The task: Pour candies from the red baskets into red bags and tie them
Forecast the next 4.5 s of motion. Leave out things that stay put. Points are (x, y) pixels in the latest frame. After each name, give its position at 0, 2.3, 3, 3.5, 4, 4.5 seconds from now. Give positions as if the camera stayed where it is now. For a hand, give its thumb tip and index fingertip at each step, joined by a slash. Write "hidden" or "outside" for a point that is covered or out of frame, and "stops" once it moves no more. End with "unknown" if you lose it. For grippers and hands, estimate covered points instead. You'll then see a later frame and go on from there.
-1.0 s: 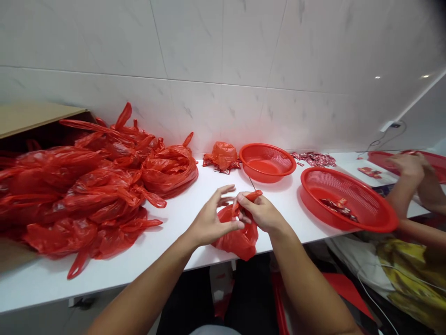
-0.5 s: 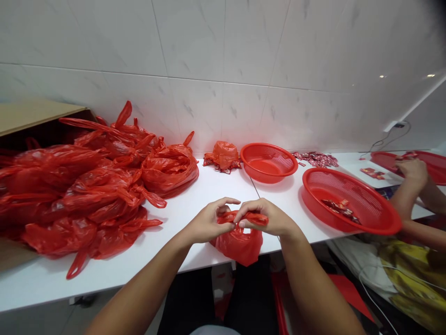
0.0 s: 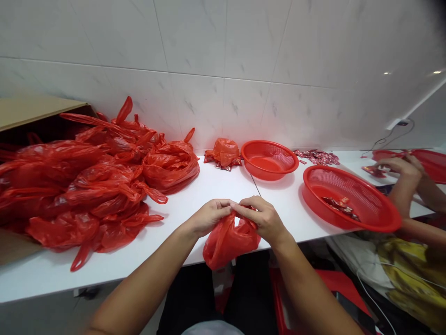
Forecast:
red plastic bag: (230, 240) (204, 154) stops
red plastic bag: (225, 152) hidden (226, 191) (214, 182) (220, 182) (218, 180)
right hand: (242, 212)/(231, 205) (248, 220)/(250, 222) (244, 214)/(255, 194) (242, 186)/(244, 184) (246, 187)/(245, 185) (250, 191)/(248, 192)

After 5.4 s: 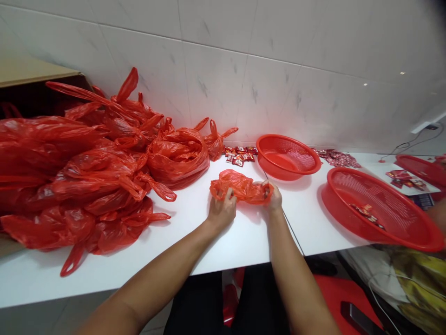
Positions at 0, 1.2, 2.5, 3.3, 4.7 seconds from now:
red plastic bag: (240, 188) (244, 198) (236, 222) (245, 217) (248, 218)
left hand: (237, 202)/(238, 205) (228, 197)/(228, 182) (229, 223)/(225, 212) (238, 215)/(241, 202) (245, 229)/(248, 210)
right hand: (266, 185)/(265, 188) (232, 207)/(236, 197) (251, 258)/(231, 226) (257, 238)/(255, 199) (253, 233)/(257, 206)

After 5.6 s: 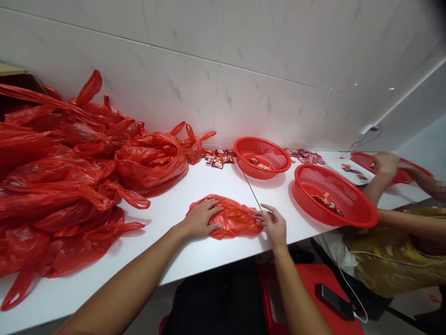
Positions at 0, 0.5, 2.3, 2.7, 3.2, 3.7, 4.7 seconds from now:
red plastic bag: (231, 218) (230, 219) (225, 219) (226, 218) (227, 218) (219, 221) (217, 214)
red plastic basket: (262, 157) (263, 159) (258, 177) (272, 165) (262, 161) (268, 167) (268, 167)
bunch of wrapped candies: (259, 164) (259, 166) (218, 211) stops
left hand: (220, 226)/(224, 208) (218, 230)/(223, 211) (211, 203)/(205, 195) (210, 205)/(216, 203) (207, 206)/(213, 206) (206, 211)/(214, 209) (196, 198)/(195, 190)
right hand: (263, 210)/(262, 204) (268, 169)/(266, 169) (257, 211)/(262, 203) (265, 208)/(268, 204) (267, 173)/(260, 173) unknown

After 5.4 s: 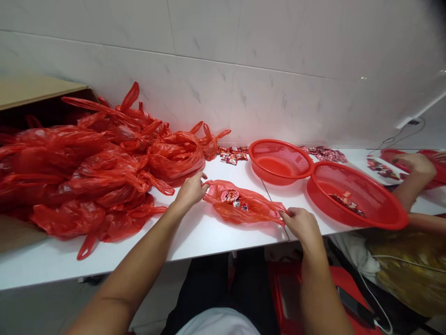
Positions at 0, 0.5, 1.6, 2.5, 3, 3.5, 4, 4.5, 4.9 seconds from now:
red plastic bag: (242, 205) (251, 207) (237, 214) (239, 216) (220, 243) (186, 293) (226, 222) (216, 243) (215, 248)
bunch of wrapped candies: (235, 200) (245, 208) hidden hidden hidden hidden hidden hidden hidden
left hand: (208, 185)/(208, 180) (244, 192)/(249, 188) (240, 215)/(246, 220) (231, 215)/(233, 193) (227, 191)/(232, 186) (221, 192)/(224, 188) (227, 224)/(230, 209) (214, 206)/(216, 216) (218, 216)/(221, 215)
right hand: (279, 211)/(286, 222) (268, 190)/(270, 186) (231, 216)/(223, 204) (238, 199)/(237, 210) unknown

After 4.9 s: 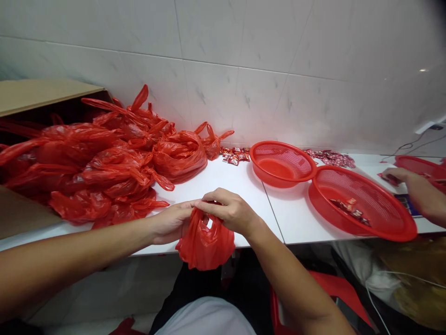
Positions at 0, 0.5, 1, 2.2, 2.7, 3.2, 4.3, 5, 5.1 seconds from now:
red plastic bag: (206, 243) (220, 203) (212, 222) (203, 201) (215, 205) (236, 148) stops
red plastic bag: hidden hidden hidden hidden hidden hidden (191, 145) (217, 176) (238, 186)
left hand: (208, 212)/(213, 211) (196, 191)/(188, 198) (169, 202)/(175, 203) (176, 171)/(173, 185) (204, 174)/(209, 176) (193, 210)/(194, 203) (186, 128)/(185, 131) (175, 165)/(175, 162) (190, 183)/(179, 172)
right hand: (208, 208)/(194, 208) (243, 190)/(246, 203) (213, 168)/(206, 183) (227, 183)/(223, 198) (210, 179)/(216, 192) (221, 173)/(223, 166) (232, 176)/(227, 177) (262, 185)/(262, 191) (267, 184)/(265, 180)

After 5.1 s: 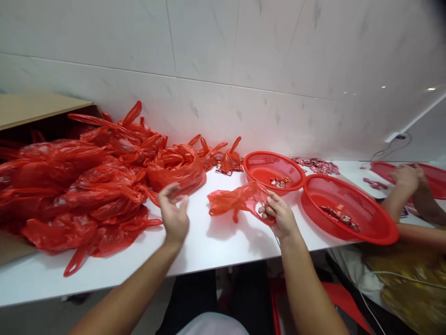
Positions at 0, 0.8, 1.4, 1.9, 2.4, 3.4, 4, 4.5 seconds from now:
red plastic basket: (274, 172) (274, 172) (274, 172) (274, 172) (274, 172) (275, 181) (217, 177) (223, 168)
red plastic bag: (237, 200) (240, 240) (219, 216) (214, 228) (222, 226) (217, 239) (219, 242) (214, 236)
left hand: (189, 200)/(178, 190) (231, 203)/(227, 199) (222, 227)/(222, 215) (219, 249)/(223, 226) (209, 245)/(215, 215) (214, 249)/(218, 218) (222, 236)/(227, 211) (208, 240)/(219, 218)
right hand: (265, 197)/(263, 193) (267, 218)/(262, 181) (258, 198)/(261, 216) (222, 219)/(219, 216) unknown

